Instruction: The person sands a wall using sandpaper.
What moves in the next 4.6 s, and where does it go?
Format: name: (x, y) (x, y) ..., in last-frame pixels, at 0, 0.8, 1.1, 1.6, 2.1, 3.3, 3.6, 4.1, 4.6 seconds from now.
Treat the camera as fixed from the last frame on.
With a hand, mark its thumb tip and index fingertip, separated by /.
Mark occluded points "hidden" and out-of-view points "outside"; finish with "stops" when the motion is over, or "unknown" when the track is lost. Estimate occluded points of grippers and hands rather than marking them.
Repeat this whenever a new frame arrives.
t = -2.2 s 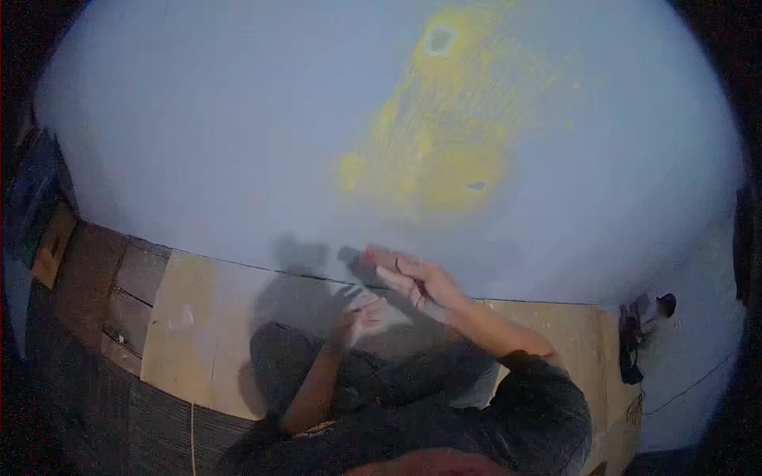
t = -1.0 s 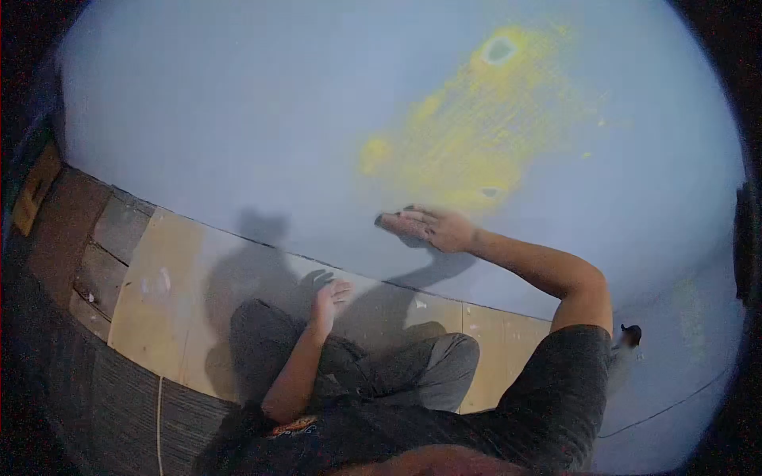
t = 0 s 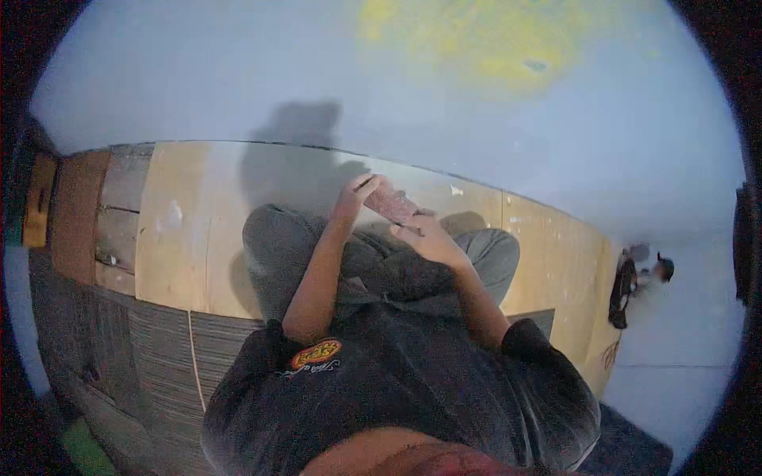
folded brown sandpaper sheet: (391, 203) (396, 216) (396, 217) (538, 29) (429, 121) (447, 59) (527, 26) (412, 172) (401, 222)
left hand: (374, 180)/(383, 176) (395, 206)/(399, 188) (393, 204)/(396, 184) (361, 176)/(370, 169) (367, 188)/(370, 184) (374, 195)/(373, 193) (378, 200)/(374, 197) (370, 189)/(362, 189) (402, 213)/(404, 210)
right hand: (398, 221)/(398, 219) (385, 233)/(383, 212) (389, 238)/(384, 210) (527, 60)/(515, 19) (433, 129)/(410, 114) (464, 81)/(442, 49) (530, 59)/(510, 24) (417, 183)/(407, 161) (409, 225)/(402, 211)

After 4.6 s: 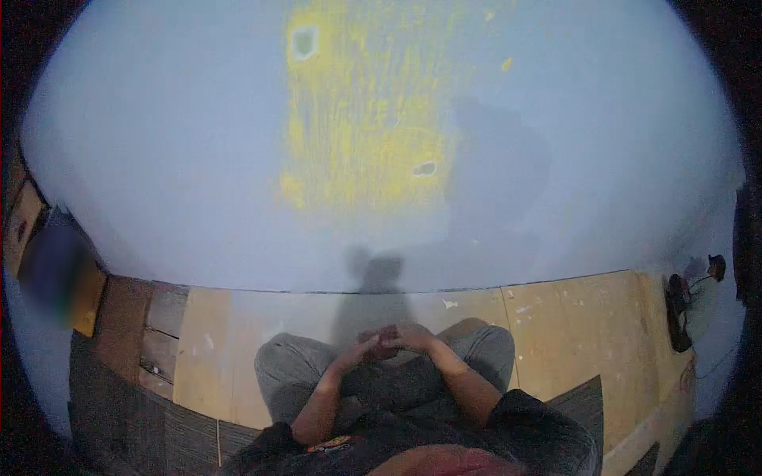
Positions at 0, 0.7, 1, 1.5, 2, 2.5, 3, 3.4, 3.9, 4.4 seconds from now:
folded brown sandpaper sheet: (380, 343) (422, 9) (475, 40) (452, 49) (423, 233) (445, 64) (383, 308) (403, 331) (413, 288) (492, 39)
left hand: (377, 335)/(384, 333) (441, 43)/(454, 11) (485, 89)/(507, 61) (450, 85)/(482, 56) (418, 246)/(441, 225) (445, 104)/(477, 73) (380, 314)/(385, 298) (398, 329)/(401, 322) (341, 307)/(342, 300) (328, 300)/(333, 302)
right hand: (383, 344)/(382, 334) (392, 337)/(394, 326) (389, 339)/(393, 328) (390, 347)/(392, 337) (391, 348)/(392, 336) (395, 347)/(394, 329) (411, 333)/(415, 310) (402, 338)/(393, 323) (411, 302)/(398, 279) (460, 40)/(469, 3)

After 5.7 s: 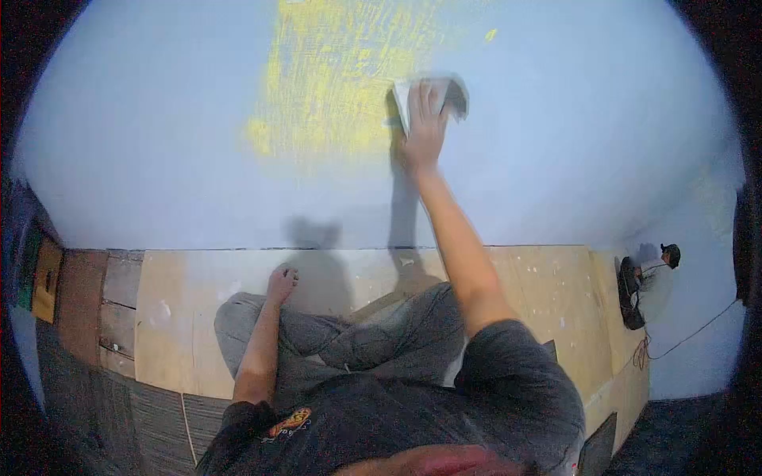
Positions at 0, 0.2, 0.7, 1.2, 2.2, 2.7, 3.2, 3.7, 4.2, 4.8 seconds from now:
folded brown sandpaper sheet: (430, 104) (398, 202) (466, 27) (413, 180) (489, 52) (394, 181) (446, 72) (458, 58) (385, 228) (347, 294)
left hand: (293, 270)/(296, 272) (296, 271)/(298, 274) (293, 271)/(296, 274) (295, 275)/(296, 278) (298, 278)/(297, 278) (299, 283)/(296, 283) (301, 288)/(296, 285) (301, 286)/(296, 283) (301, 286)/(299, 286) (350, 289)/(351, 279)
right hand: (404, 119)/(417, 86) (394, 220)/(388, 191) (430, 54)/(434, 12) (427, 193)/(401, 175) (477, 76)/(462, 42) (413, 187)/(386, 171) (450, 94)/(432, 65) (475, 70)/(444, 50) (393, 243)/(377, 225) (351, 292)/(346, 281)

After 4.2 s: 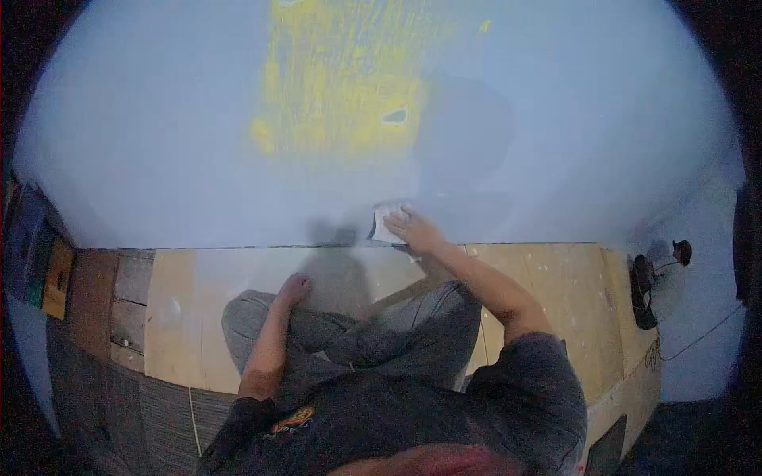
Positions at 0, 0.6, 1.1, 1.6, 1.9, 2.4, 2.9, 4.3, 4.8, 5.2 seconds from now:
folded brown sandpaper sheet: (393, 223) (355, 288) (346, 217) (364, 8) (325, 154) outside (400, 131) (390, 277) (428, 173) outside
left hand: (310, 281)/(308, 281) (357, 282)/(358, 273) (351, 227)/(345, 211) (387, 27)/outside (328, 175)/(339, 140) outside (386, 151)/(420, 127) (385, 279)/(383, 270) (300, 264)/(299, 266) (302, 273)/(300, 269)
right hand: (401, 237)/(384, 220) (359, 286)/(354, 275) (383, 254)/(382, 239) (387, 262)/(396, 236) (377, 278)/(381, 252) (376, 283)/(376, 264) (385, 288)/(385, 271) (391, 285)/(377, 267) (425, 195)/(410, 161) outside

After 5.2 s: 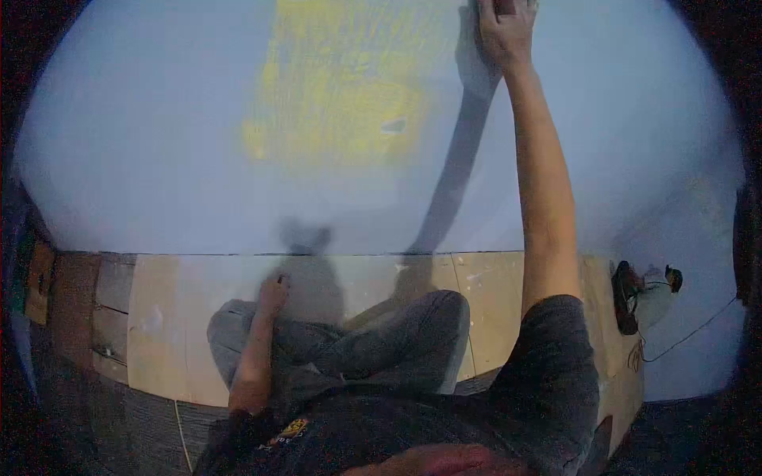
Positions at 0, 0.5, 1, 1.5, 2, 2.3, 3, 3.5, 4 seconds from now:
folded brown sandpaper sheet: (507, 6) (488, 48) (435, 169) (465, 99) (500, 99) (530, 42) (366, 297) (356, 323) (336, 301)
left hand: (286, 281)/(284, 278) (292, 281)/(290, 282) (291, 284)/(287, 283) (291, 297)/(287, 295) (295, 304)/(290, 298) (297, 306)/(295, 301) (301, 308)/(300, 299) (355, 329)/(353, 313) (338, 309)/(332, 292)
right hand: outside (462, 52)/(473, 25) (420, 177)/(424, 149) (423, 117)/(440, 81) (459, 108)/(485, 72) (485, 47)/(512, 23) (365, 308)/(364, 294) (358, 321)/(349, 312) (364, 297)/(355, 297)

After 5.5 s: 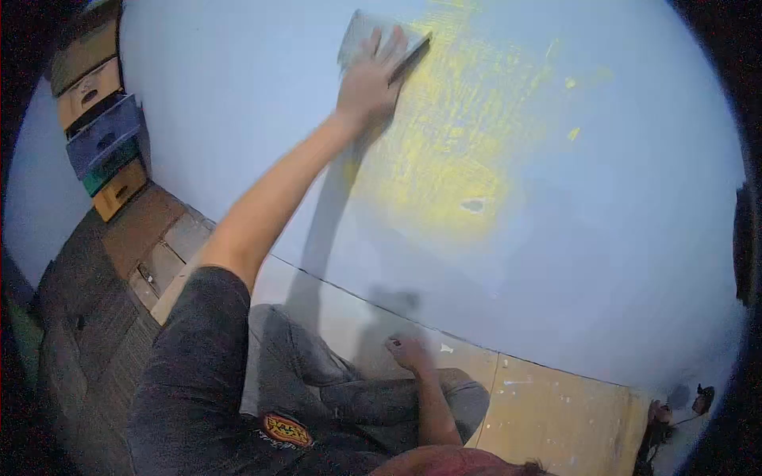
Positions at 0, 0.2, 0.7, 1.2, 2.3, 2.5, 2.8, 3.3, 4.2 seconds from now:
folded brown sandpaper sheet: (383, 48) (357, 145) (393, 23) (382, 127) (385, 341) (383, 339) (370, 335) (455, 87) (375, 209)
left hand: (403, 78)/(408, 41) (372, 172)/(375, 137) (414, 48)/(420, 14) (399, 151)/(402, 115) (379, 342)/(385, 337) (371, 338)/(374, 332) (356, 330)/(360, 318) (352, 310)/(354, 307) (348, 308)/(351, 304)
right hand: (386, 343)/(393, 339) (382, 348)/(388, 341) (388, 359)/(393, 346) (382, 356)/(391, 347) (381, 354)/(381, 334) (370, 352)/(371, 331) (372, 347)/(366, 321) (443, 122)/(426, 81) (387, 213)/(363, 193)

